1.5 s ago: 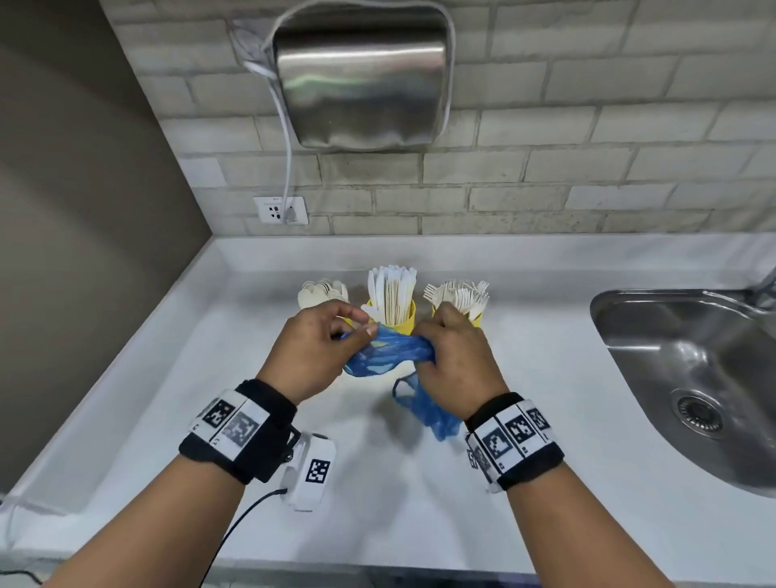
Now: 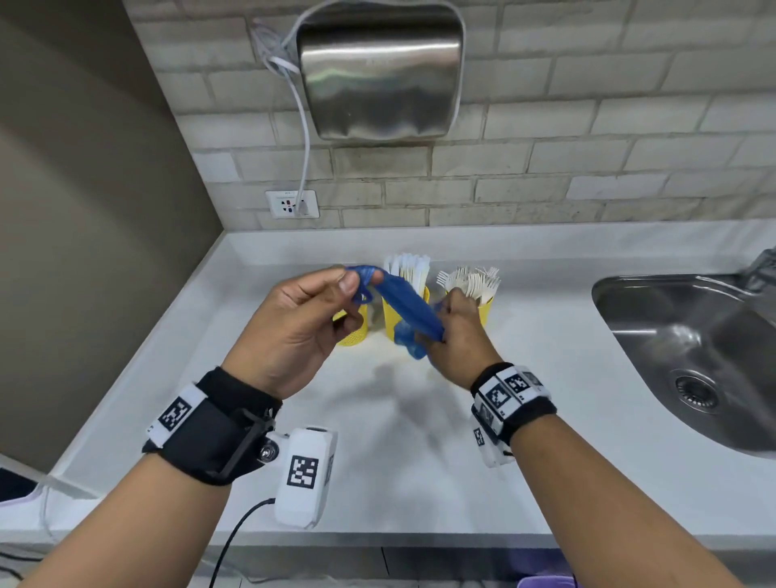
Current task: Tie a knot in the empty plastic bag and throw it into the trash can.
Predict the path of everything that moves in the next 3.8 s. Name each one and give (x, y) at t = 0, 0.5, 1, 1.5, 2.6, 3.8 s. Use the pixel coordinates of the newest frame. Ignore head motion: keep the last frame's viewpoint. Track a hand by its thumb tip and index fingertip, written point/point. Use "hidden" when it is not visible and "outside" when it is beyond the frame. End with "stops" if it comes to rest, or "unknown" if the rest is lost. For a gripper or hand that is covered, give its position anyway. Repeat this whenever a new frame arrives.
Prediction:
blue plastic bag: (404, 306) (371, 323) (399, 288) (388, 293) (404, 270) (370, 300)
left hand: (353, 276)/(376, 282) (336, 254)/(340, 253) (362, 325)/(371, 336) (366, 281)/(371, 283) (347, 303)/(354, 303) (347, 264)/(355, 263)
right hand: (419, 336)/(423, 337) (395, 371)/(386, 365) (416, 259)/(411, 265) (403, 298)/(400, 303) (430, 282)/(413, 270) (371, 329)/(365, 317)

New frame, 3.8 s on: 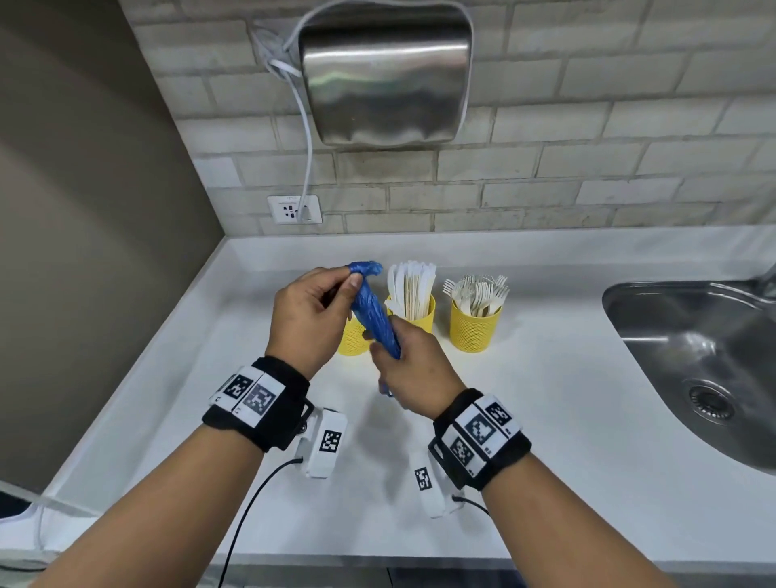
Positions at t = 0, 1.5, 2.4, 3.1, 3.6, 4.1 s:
blue plastic bag: (375, 314) (365, 327) (376, 315) (384, 327) (390, 351) (389, 355)
left hand: (351, 277)/(360, 276) (349, 318)/(358, 327) (367, 306)/(372, 315) (381, 315)/(405, 325) (383, 333)/(393, 342) (380, 341)/(379, 344)
right hand: (376, 344)/(370, 332) (379, 320)/(385, 331) (384, 332)/(391, 352) (390, 276)/(391, 318) (386, 303)/(386, 336) (378, 312)/(382, 347)

